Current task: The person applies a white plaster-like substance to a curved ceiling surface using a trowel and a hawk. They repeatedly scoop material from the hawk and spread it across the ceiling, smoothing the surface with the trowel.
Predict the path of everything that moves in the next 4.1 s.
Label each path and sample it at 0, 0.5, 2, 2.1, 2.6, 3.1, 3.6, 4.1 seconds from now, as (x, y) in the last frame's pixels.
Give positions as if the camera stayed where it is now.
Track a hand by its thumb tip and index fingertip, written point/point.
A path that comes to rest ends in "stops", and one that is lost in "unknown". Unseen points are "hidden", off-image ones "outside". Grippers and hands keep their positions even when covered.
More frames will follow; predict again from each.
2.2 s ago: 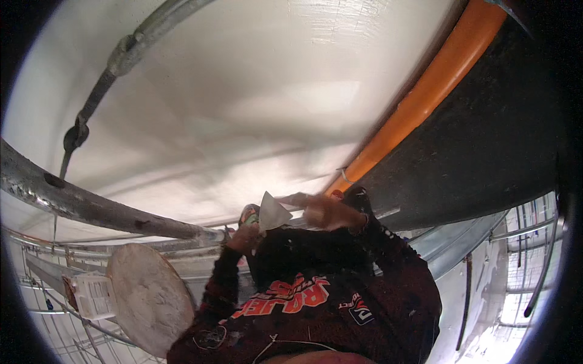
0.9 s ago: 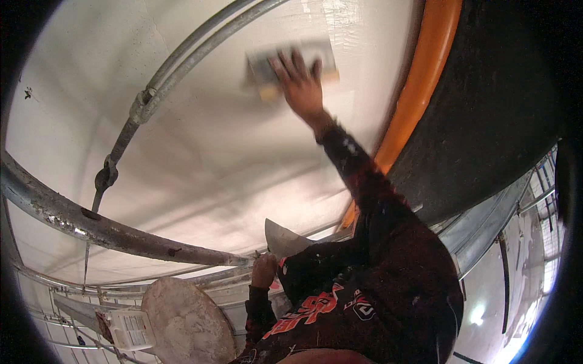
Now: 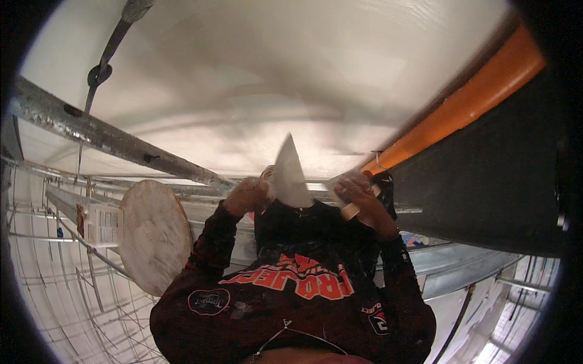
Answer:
wide rectangular scraper with wooden grip: (350, 191) (315, 189) (353, 179) (366, 167) hidden (388, 55) (314, 198) (388, 141)
flared metal putty knife: (289, 178) (303, 148) (293, 184) (290, 165) (289, 167) (257, 169) (273, 181) (306, 150)
left hand: (274, 198)/(270, 194) (291, 160)/(291, 147) (285, 200)/(284, 193) (275, 188)/(275, 185) (281, 184)/(284, 194) (250, 186)/(255, 194) (266, 205)/(265, 199) (300, 172)/(297, 174)
right hand: (344, 206)/(342, 184) (347, 180)/(334, 175) (344, 203)/(340, 180) (363, 179)/(366, 165) unknown

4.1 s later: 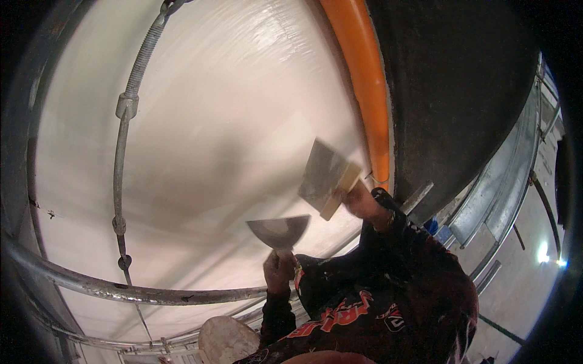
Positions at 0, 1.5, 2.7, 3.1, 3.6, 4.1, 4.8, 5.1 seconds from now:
wide rectangular scraper with wooden grip: (328, 178) outside (277, 26) (331, 124) (326, 129) (322, 133) (292, 122) (277, 116)
flared metal putty knife: (280, 233) (328, 235) (324, 239) (322, 238) (322, 235) (326, 233) (318, 232) (318, 234)
left hand: (285, 251)/(289, 253) (320, 250)/(319, 249) (317, 252)/(316, 252) (315, 251)/(316, 250) (317, 249)/(315, 247) (321, 250)/(318, 246) (315, 248)/(312, 244) (316, 250)/(315, 251)
right hand: (334, 193)/(332, 177) outside (277, 37)/(259, 22) (329, 131)/(314, 120) outside (324, 142)/(307, 129) (164, 21)/(143, 9) (276, 125)/(259, 112)

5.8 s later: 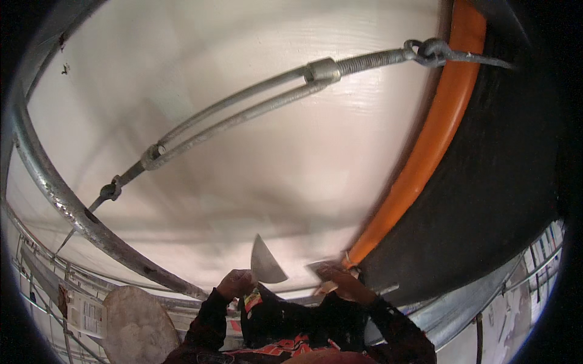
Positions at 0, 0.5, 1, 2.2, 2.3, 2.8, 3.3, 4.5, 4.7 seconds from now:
wide rectangular scraper with wooden grip: (328, 274) (295, 279) (296, 282) (303, 284) (306, 285) (297, 223) (308, 281) (290, 296) (294, 296)
flared metal putty knife: (265, 264) (263, 250) (26, 141) (63, 75) (85, 70) (178, 73) (63, 307) (148, 340) (148, 342)
left hand: (256, 287)/(253, 284) (260, 265)/(256, 262) (76, 158)/(82, 152) (92, 128)/(88, 120) (110, 119)/(105, 112) (172, 112)/(168, 116) (89, 316)/(81, 314) (167, 360)/(164, 359) outside
right hand: (329, 289)/(321, 271) (315, 275)/(304, 268) (314, 285)/(304, 279) (321, 278)/(307, 279) (323, 278)/(308, 277) (327, 222)/(309, 215) (317, 278)/(313, 272) (294, 309)/(300, 293) (303, 298)/(310, 285)

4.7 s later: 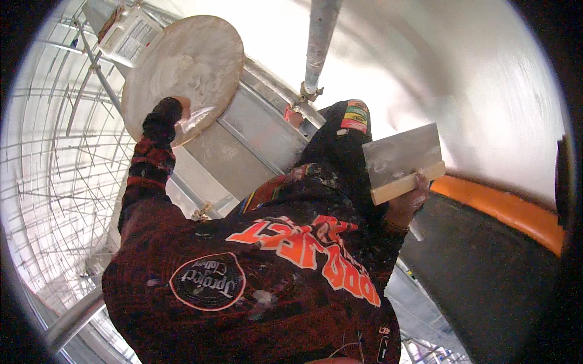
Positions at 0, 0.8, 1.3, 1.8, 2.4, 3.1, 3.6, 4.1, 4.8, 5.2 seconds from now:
wide rectangular scraper with wooden grip: (404, 163) (353, 180) (401, 157) (408, 150) (415, 157) (459, 197) (436, 190) (458, 169) (461, 175) (468, 176)
flared metal putty knife: (182, 80) (336, 114) (313, 17) hidden hidden hidden hidden hidden hidden hidden
left hand: (181, 121)/(178, 118) (313, 138)/(316, 127) (297, 51)/(296, 34) unknown
right hand: (413, 176)/(424, 171) (392, 188)/(373, 171) (418, 184)/(413, 166) (405, 172)/(408, 166) (423, 178)/(422, 169) (461, 190)/(455, 182) (437, 208)/(437, 199) (445, 194)/(450, 182) (449, 192)/(453, 188) (451, 192)/(457, 186)

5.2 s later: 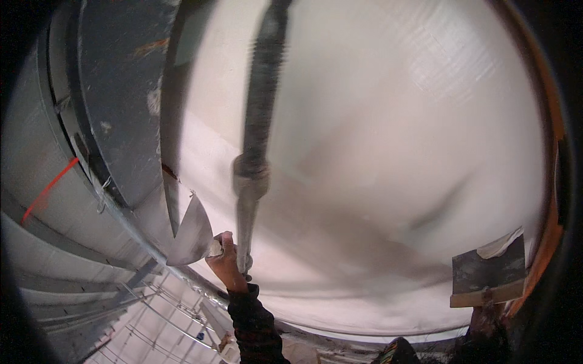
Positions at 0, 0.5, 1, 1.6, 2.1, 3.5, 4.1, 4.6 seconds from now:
wide rectangular scraper with wooden grip: (488, 271) (538, 233) (544, 93) outside (197, 19) (175, 133) (229, 112) (280, 98)
flared metal putty knife: (192, 237) (220, 218) (250, 164) (258, 273) (261, 286) (287, 313) (306, 285) (297, 291)
left hand: (224, 234)/(228, 241) (248, 227)/(251, 233) (289, 163)/(288, 176) (278, 277)/(278, 277) (287, 289)/(283, 289) (294, 322)/(289, 322) (315, 303)/(310, 305) (315, 307)/(308, 305)
right hand: (485, 306)/(490, 291) (530, 272)/(545, 243) unknown

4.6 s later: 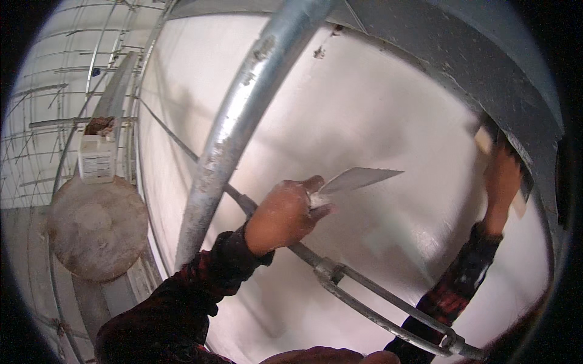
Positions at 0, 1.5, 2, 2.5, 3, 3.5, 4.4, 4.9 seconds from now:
wide rectangular scraper with wooden grip: (501, 164) (398, 310) (461, 255) (505, 191) (318, 337) outside outside outside
flared metal putty knife: (353, 179) (344, 161) (355, 176) (329, 144) (279, 107) outside (242, 354) (354, 185)
left hand: (338, 209)/(325, 194) (343, 204)/(328, 203) (357, 208)/(339, 205) (347, 200)/(329, 200) (326, 190)/(322, 183) (227, 359)/(216, 354) (229, 340)/(244, 340) (350, 253)/(320, 229)
right hand: (500, 165)/(510, 142) (393, 299)/(406, 282) (534, 142)/(537, 129) (489, 179)/(497, 152) (309, 339)/(323, 326) outside outside outside

